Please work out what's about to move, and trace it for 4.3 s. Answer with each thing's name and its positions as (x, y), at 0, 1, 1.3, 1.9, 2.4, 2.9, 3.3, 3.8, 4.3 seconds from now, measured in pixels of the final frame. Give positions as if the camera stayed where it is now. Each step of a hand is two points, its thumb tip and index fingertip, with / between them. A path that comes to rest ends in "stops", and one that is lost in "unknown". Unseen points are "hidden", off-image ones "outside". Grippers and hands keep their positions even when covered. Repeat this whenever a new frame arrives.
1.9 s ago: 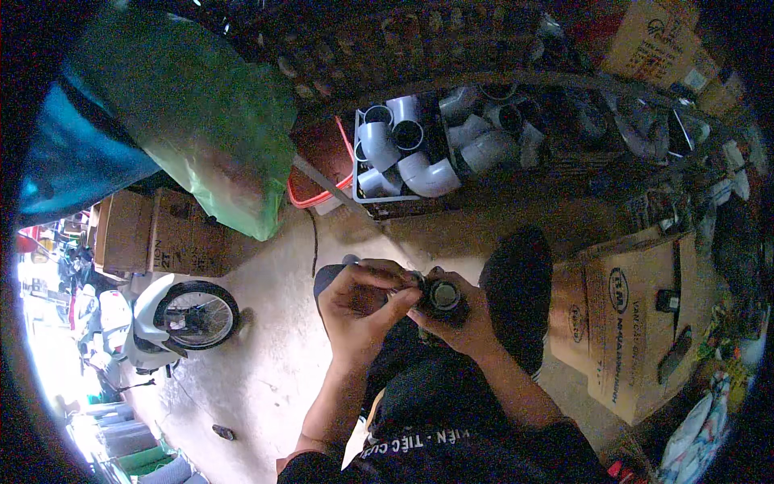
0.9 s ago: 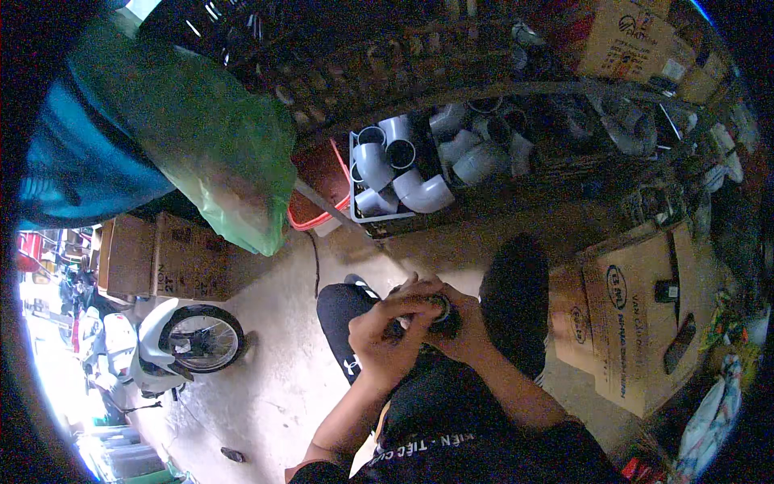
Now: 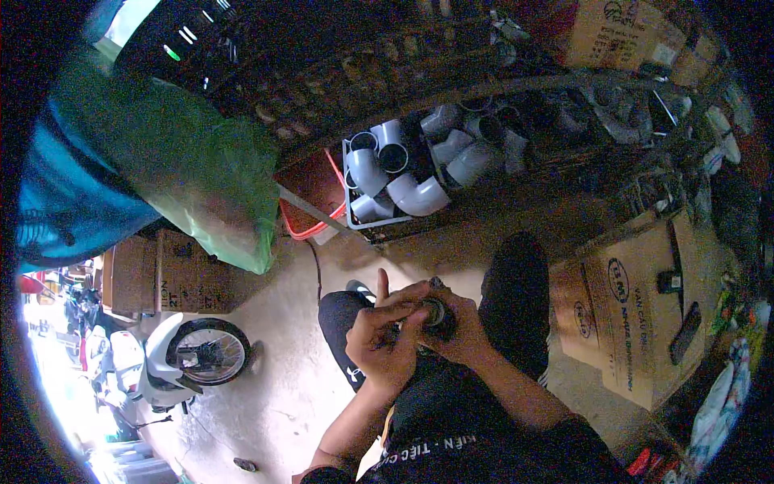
grey slotted PVC foot valve strainer: (437, 317) (445, 319) (433, 310) (440, 309) (437, 307) (446, 302) (452, 308) (448, 303) (447, 303)
left hand: (418, 306)/(404, 310) (434, 321)/(428, 298) (413, 315)/(398, 284) (423, 321)/(422, 286) (439, 324)/(439, 281) (435, 320)/(424, 272) (437, 313)/(439, 290) (432, 325)/(444, 304) (437, 325)/(444, 300)
right hand: (409, 336)/(419, 300) (412, 332)/(424, 299) (410, 328)/(422, 300) (414, 326)/(425, 294) (413, 328)/(427, 293) (418, 327)/(430, 292) stops

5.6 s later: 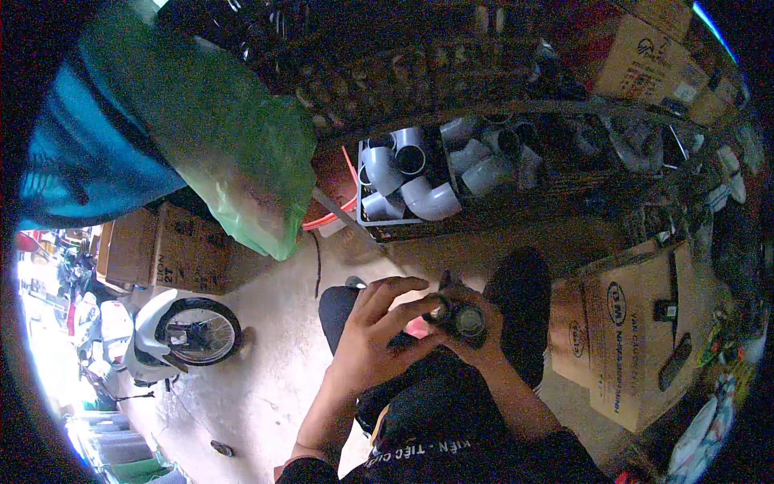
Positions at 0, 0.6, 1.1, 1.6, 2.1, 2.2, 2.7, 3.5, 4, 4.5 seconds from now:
grey PVC valve socket: (438, 310) (436, 307) (427, 312) (432, 305) (433, 301) (430, 300) (420, 310) (430, 305) (439, 309) (437, 313)
left hand: (433, 331)/(433, 302) (437, 335)/(440, 305) (424, 336)/(425, 318) (431, 323)/(427, 289) (433, 324)/(431, 293) (431, 325)/(431, 298) (429, 337)/(424, 312) (422, 329)/(421, 303) (421, 331)/(422, 310) (420, 325)/(417, 318)

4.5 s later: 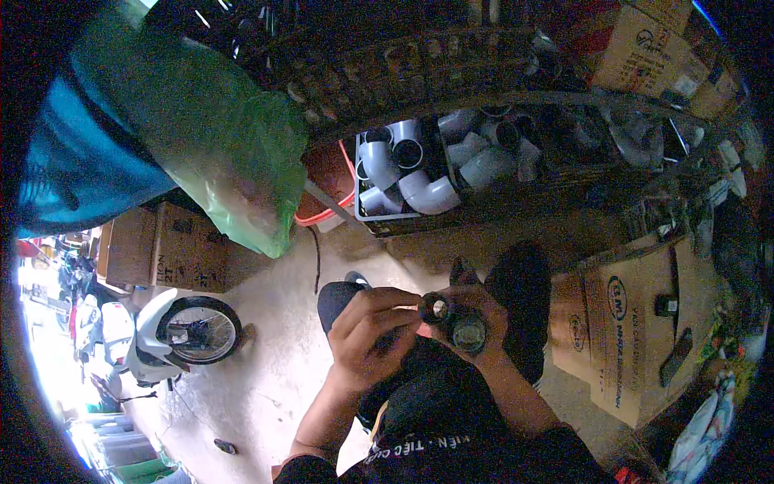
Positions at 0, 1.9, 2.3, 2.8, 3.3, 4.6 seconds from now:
grey slotted PVC foot valve strainer: (468, 333) (464, 325) (467, 326) (476, 319) (482, 301) (474, 279)
grey PVC valve socket: (437, 309) (432, 303) (436, 300) (444, 297) (419, 287) (405, 314)
left hand: (419, 322)/(415, 315) (438, 307)/(432, 288) (446, 311)/(426, 288) (445, 323)/(427, 276) (424, 310)/(417, 274) (414, 331)/(401, 285)
right hand: (431, 325)/(445, 300) (429, 320)/(447, 296) (431, 321)/(449, 297) (434, 322)/(453, 291) (444, 316)/(462, 278) (514, 300)/(455, 262)

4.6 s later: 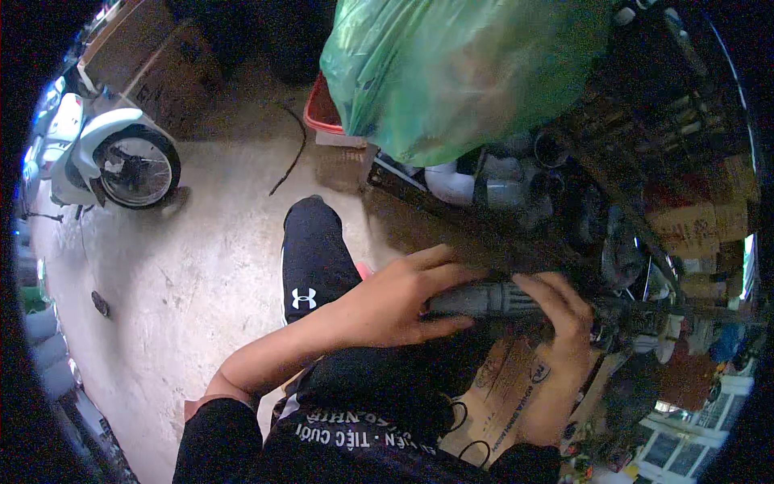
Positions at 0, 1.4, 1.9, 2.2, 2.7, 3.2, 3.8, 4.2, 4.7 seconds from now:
grey slotted PVC foot valve strainer: (520, 299) (480, 302) (484, 300) (489, 298) hidden hidden hidden (469, 278) (451, 288)
grey PVC valve socket: (466, 301) (470, 263) (481, 261) (489, 258) (496, 279) (492, 266) (483, 263) (493, 280) (480, 296)
dark dirty rag: hidden (444, 339) (456, 335) (456, 330) (457, 338) (448, 330) (443, 336) (538, 315) (518, 320)
left hand: (467, 322)/(477, 272) (509, 279)/(491, 212) (482, 244)/(486, 227) (496, 249)/(497, 227) (513, 284)/(512, 239) (512, 302)/(498, 254) (496, 294)/(499, 260) (491, 307)/(501, 256) (468, 318)/(486, 272)
right hand: (532, 332)/(524, 279) (475, 310)/(465, 300) (487, 305)/(478, 286) (490, 301)/(482, 285) (504, 313)/(485, 275) (484, 301)/(472, 278) (489, 297)/(461, 287) (581, 318)/(570, 293) (516, 313)/(527, 294)

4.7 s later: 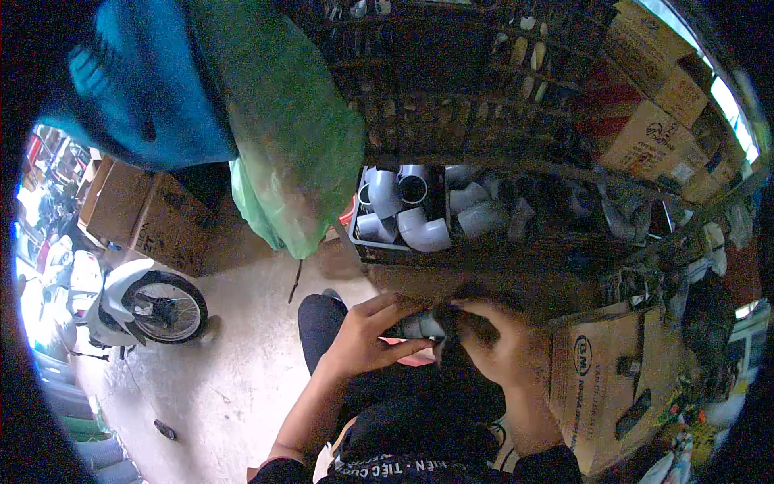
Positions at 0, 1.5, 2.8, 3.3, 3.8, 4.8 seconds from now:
grey slotted PVC foot valve strainer: (397, 328) (392, 330) (373, 318) (381, 303) (380, 298) (391, 301)
grey PVC valve socket: (426, 325) (431, 339) (418, 338) (413, 336) (411, 333) (420, 337)
dark dirty rag: (466, 333) (450, 353) (455, 380) (432, 368) (422, 364) (434, 372)
left hand: (424, 347)/(421, 304) (405, 347)/(412, 327) (388, 328)/(384, 311) (392, 313)/(385, 282) (388, 302)/(399, 288) (401, 309)/(408, 287)
right hand: (461, 328)/(465, 308) (437, 365)/(437, 347) (443, 390)/(432, 358) (421, 379)/(421, 362) (419, 380)/(419, 353) (424, 386)/(421, 360)

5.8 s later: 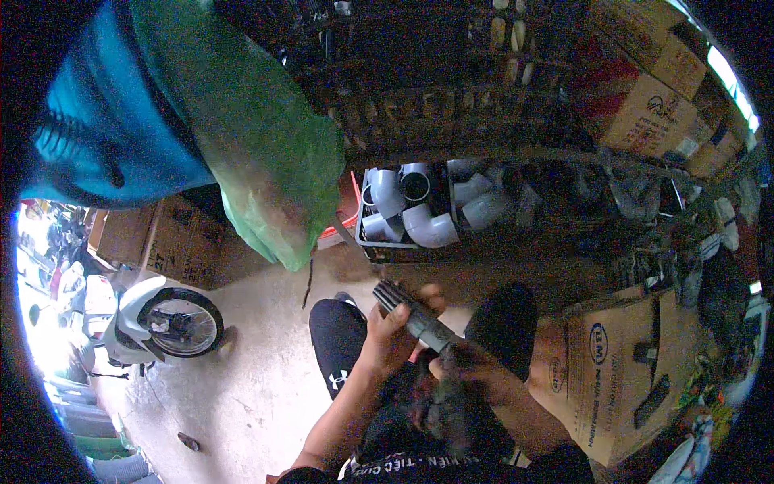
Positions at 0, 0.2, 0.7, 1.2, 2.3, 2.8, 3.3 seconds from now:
grey slotted PVC foot valve strainer: (393, 300) (406, 289) (391, 293) (393, 291) (381, 320) (400, 313) (409, 311)
grey PVC valve socket: (432, 333) (434, 324) (403, 303) (404, 305) (434, 330) (452, 320) (458, 313)
dark dirty rag: (445, 397) (443, 369) (484, 338) (481, 330) (448, 345) (444, 367) (452, 351)
left hand: (406, 304)/(420, 288) (406, 298)/(423, 293) (377, 287)/(400, 283) (375, 288)/(399, 284) (400, 326)/(400, 307) (407, 322)/(397, 302) (405, 322)/(398, 299)
right hand: (439, 380)/(423, 353) (432, 374)/(427, 346) (501, 341)/(511, 291) (486, 329)/(509, 294) (426, 348)/(428, 334) (442, 338)/(441, 325) (451, 325)/(452, 317)

